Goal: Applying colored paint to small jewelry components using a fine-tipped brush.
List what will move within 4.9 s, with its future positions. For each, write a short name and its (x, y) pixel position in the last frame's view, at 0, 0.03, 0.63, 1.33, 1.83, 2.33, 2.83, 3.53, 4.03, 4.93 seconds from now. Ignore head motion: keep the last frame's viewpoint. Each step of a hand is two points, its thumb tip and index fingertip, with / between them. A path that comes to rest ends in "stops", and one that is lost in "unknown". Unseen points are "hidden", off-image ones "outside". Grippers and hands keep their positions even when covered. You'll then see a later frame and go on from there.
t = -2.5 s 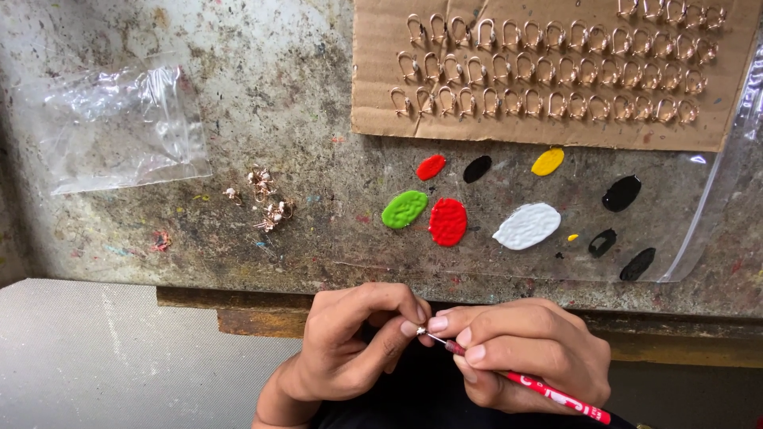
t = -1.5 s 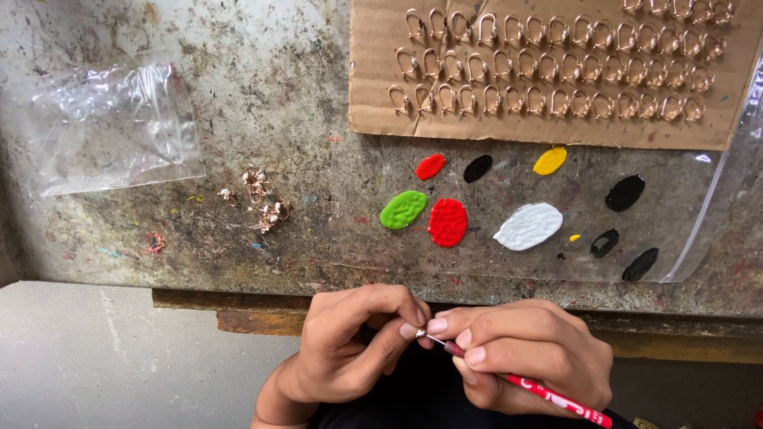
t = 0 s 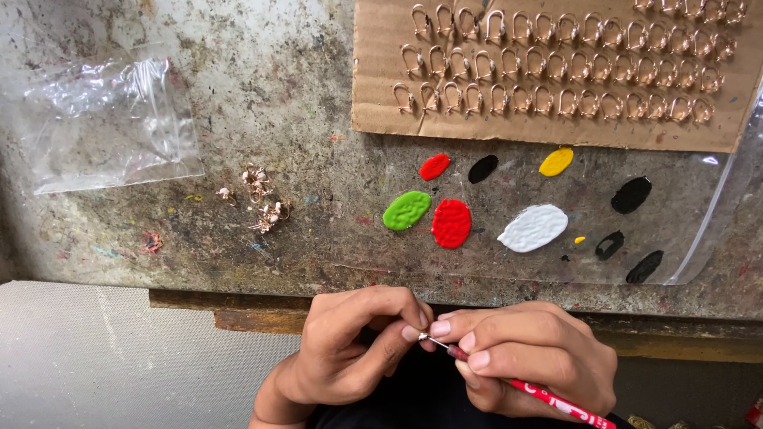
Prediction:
red fine-tipped paintbrush: (528, 387) (528, 387) (529, 388) (550, 397) (548, 394) (560, 403) (561, 406) (541, 388) (528, 382) (519, 378)
small rose-gold jewelry piece: (423, 336) (423, 336) (425, 336) (426, 342) (422, 365) (435, 365) (434, 355) (436, 329) (436, 321) (435, 316)
left hand: (415, 327)/(417, 328) (415, 327)/(417, 328) (415, 326)/(420, 327) (415, 332)/(414, 332) (424, 362)/(408, 354) (428, 349)/(422, 358) (424, 339)/(424, 345) (418, 315)/(425, 317) (421, 310)/(423, 313) (418, 308)/(420, 310)
right hand: (464, 366)/(478, 365) (463, 364)/(478, 365) (465, 368)/(479, 364) (489, 377)/(504, 371) (492, 369)/(504, 365) (498, 369)/(515, 375) (495, 376)/(508, 377) (476, 351)/(488, 354) (463, 344)/(482, 354) (460, 346)/(477, 347)

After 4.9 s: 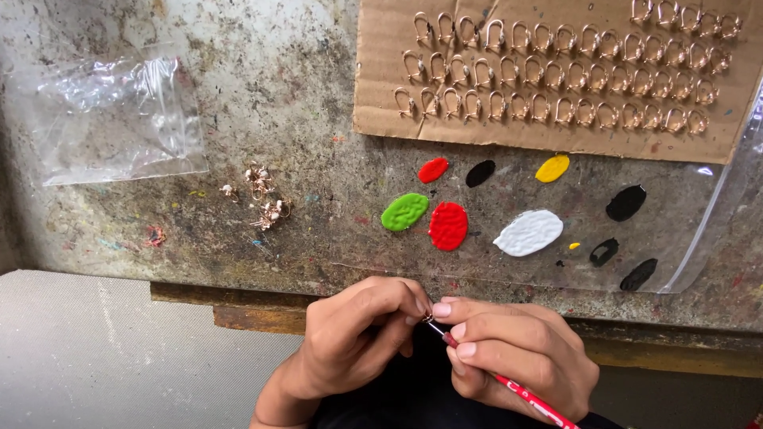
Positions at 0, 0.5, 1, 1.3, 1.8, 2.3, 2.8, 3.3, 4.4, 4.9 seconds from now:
red fine-tipped paintbrush: (505, 381) (505, 381) (502, 381) (501, 380) (504, 380) (505, 382) (512, 382) outside (756, 354) outside
right hand: (449, 348)/(466, 350) (450, 346)/(463, 347) (448, 344)/(460, 349) (448, 345)/(462, 348) (449, 346)/(465, 349) (450, 348)/(468, 354) (457, 349)/(481, 352) (582, 400)/(582, 392) (725, 311)/(716, 318) (729, 331)/(738, 337)

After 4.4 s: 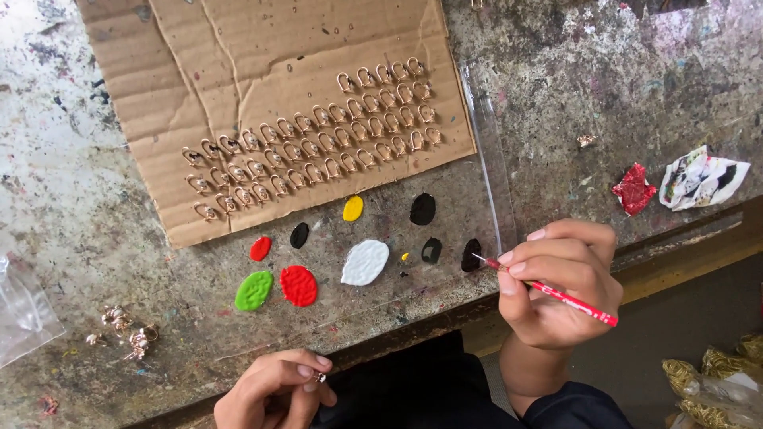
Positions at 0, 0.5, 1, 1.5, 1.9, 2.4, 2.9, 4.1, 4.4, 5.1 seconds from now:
red fine-tipped paintbrush: (545, 288) (559, 299) (395, 402) (379, 394) stops
left hand: (312, 372)/(310, 376) (308, 369)/(308, 374) (297, 372)/(296, 375) stops
right hand: (511, 265)/(517, 271) (520, 279)/(538, 278) (343, 397)/(360, 390) (331, 383)/(341, 387) (334, 386)/(343, 386) stops

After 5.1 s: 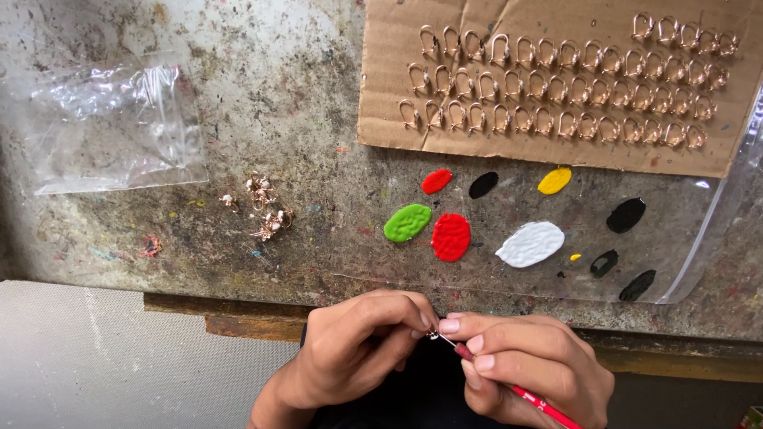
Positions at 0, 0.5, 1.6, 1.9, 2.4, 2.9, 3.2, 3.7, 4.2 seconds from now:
red fine-tipped paintbrush: (520, 391) (519, 392) (753, 370) (751, 366) outside (538, 426) (514, 392) (504, 387) (502, 388)
right hand: (462, 360)/(482, 363) (462, 362)/(481, 366) (703, 325)/(702, 330) (700, 320)/(698, 327) (710, 343)/(720, 348) (470, 403)/(481, 390) (448, 352)/(472, 360) (447, 349)/(462, 354) (445, 351)/(461, 356)

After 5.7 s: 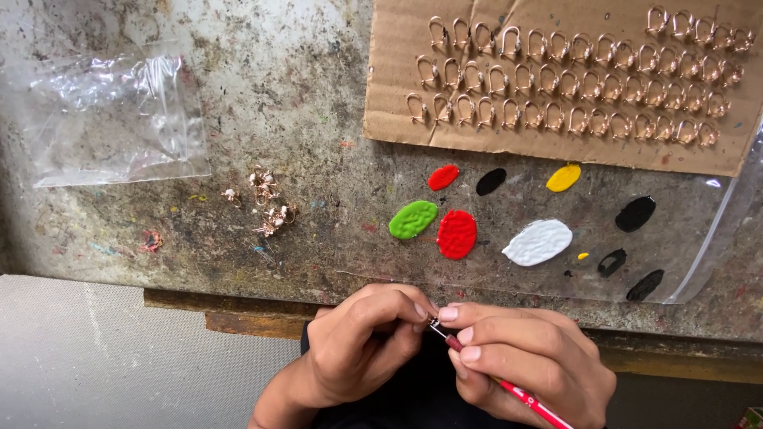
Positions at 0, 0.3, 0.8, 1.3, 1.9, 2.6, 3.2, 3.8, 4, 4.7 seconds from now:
red fine-tipped paintbrush: (508, 386) (509, 385) (516, 396) (548, 402) (547, 405) (549, 416) (533, 408) stops
small rose-gold jewelry piece: (433, 322) (434, 322) (435, 321) (435, 327) (432, 352) (435, 353) (432, 350) stops
left hand: (419, 318)/(416, 313) (418, 318)/(416, 313) (416, 318)/(415, 312) (419, 323)/(414, 322) (427, 354)/(421, 338) (426, 340)/(425, 348) (422, 338)/(415, 345) stops
right hand: (450, 346)/(468, 353) (451, 342)/(468, 354) (463, 364)/(477, 368) (493, 365)/(514, 367) (485, 359)/(502, 368) (486, 381)/(502, 383) (465, 374)/(484, 381) (467, 382)/(484, 381) stops

